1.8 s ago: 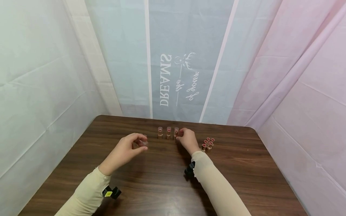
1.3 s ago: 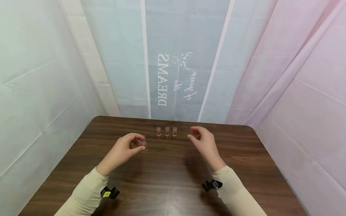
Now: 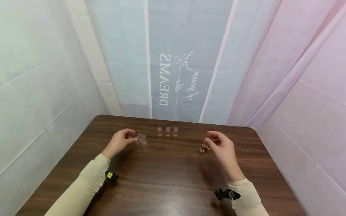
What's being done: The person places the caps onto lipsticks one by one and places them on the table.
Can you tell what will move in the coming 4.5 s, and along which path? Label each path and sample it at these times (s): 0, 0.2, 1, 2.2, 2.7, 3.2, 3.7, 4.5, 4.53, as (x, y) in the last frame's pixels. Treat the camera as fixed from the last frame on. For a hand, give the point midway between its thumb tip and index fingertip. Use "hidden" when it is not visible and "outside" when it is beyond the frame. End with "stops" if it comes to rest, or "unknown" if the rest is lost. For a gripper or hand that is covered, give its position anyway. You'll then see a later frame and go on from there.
clear lipstick cap: (135, 139) (135, 139) (134, 136) (147, 143) (147, 145) (148, 145) (146, 144) (150, 147) (150, 147)
rose-gold lipstick tube: (209, 147) (209, 147) (209, 147) (209, 146) (209, 146) (209, 146) (215, 139) (182, 147) (181, 148)
left hand: (137, 137) (138, 139) (135, 136) (150, 147) (151, 148) (151, 149) (149, 148) (153, 150) (153, 150)
right hand: (210, 137) (211, 136) (215, 135) (212, 152) (212, 151) (212, 150) (218, 144) (185, 153) (184, 154)

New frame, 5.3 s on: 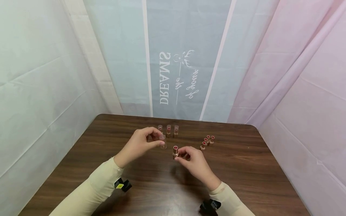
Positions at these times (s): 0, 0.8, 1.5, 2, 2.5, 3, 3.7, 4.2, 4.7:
clear lipstick cap: (163, 142) (174, 144) (176, 147) (177, 148) (178, 145) (179, 145) (185, 130) (183, 124) (183, 128)
rose-gold lipstick tube: (175, 152) (175, 154) (176, 153) (176, 153) (178, 150) (179, 150) (184, 135) (182, 128) (183, 132)
left hand: (166, 142) (177, 146) (178, 149) (179, 150) (167, 148) (152, 148) (149, 146) stops
right hand: (178, 158) (177, 158) (178, 157) (178, 158) (180, 156) (181, 155) (186, 139) (185, 130) (185, 135)

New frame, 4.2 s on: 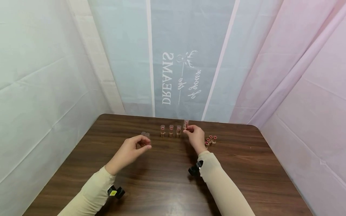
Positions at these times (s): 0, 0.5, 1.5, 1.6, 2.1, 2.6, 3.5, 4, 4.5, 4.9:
clear lipstick cap: (143, 134) (143, 134) (143, 134) (143, 134) (143, 134) (143, 134) (143, 135) (140, 132) (150, 138) (154, 140)
left hand: (153, 146) (151, 145) (149, 144) (149, 144) (150, 145) (144, 139) (144, 135) (140, 133) (151, 139) (155, 143)
right hand: (187, 130) (187, 135) (193, 127) (196, 128) (208, 136) (212, 135) (215, 134) (218, 133) (219, 133) (225, 133)

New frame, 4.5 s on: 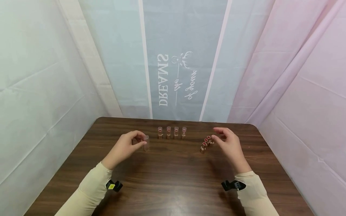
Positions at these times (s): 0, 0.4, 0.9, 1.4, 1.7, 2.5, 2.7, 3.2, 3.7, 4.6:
clear lipstick cap: (146, 140) (151, 143) (150, 143) (151, 144) (150, 144) (150, 144) (150, 145) (154, 143) (166, 137) (178, 139)
rose-gold lipstick tube: (212, 141) (212, 141) (212, 140) (212, 140) (217, 131) (189, 142) (183, 145) (178, 148) stops
left hand: (147, 142) (152, 146) (151, 146) (152, 147) (151, 147) (151, 147) (152, 148) (156, 145) (168, 139) (180, 142)
right hand: (216, 133) (222, 133) (216, 142) (214, 143) (219, 135) (191, 147) (186, 152) (180, 156) stops

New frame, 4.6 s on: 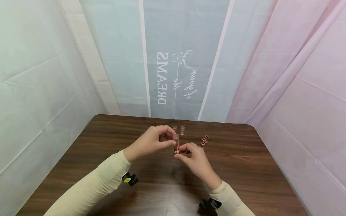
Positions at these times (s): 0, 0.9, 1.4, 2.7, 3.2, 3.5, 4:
clear lipstick cap: (176, 140) (178, 144) (179, 144) (181, 140) (170, 128) (159, 129) (157, 135)
rose-gold lipstick tube: (176, 149) (177, 150) (178, 149) (180, 146) (169, 133) (158, 134) (156, 140)
left hand: (178, 143) (179, 147) (180, 147) (148, 147) (145, 144) stops
right hand: (178, 156) (178, 156) (179, 155) (181, 150) (170, 137) (159, 137) (158, 141)

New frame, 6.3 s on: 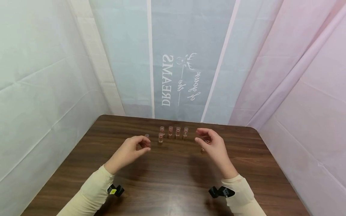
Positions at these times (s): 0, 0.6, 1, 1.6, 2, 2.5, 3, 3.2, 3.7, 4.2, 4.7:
clear lipstick cap: hidden (144, 141) (144, 141) (141, 139) (141, 138) (152, 148) (155, 153) stops
rose-gold lipstick tube: (210, 140) (210, 140) (210, 140) (210, 140) (210, 140) (210, 140) (210, 140) (210, 140) (210, 140) (209, 141) (217, 131)
left hand: (151, 148) (143, 140) (147, 141) (143, 140) (142, 140) (155, 151) (158, 156) stops
right hand: (199, 135) (216, 128) (218, 128) (221, 129) (222, 129) (222, 131) (219, 135) (217, 137) (211, 143) (211, 144) (219, 136)

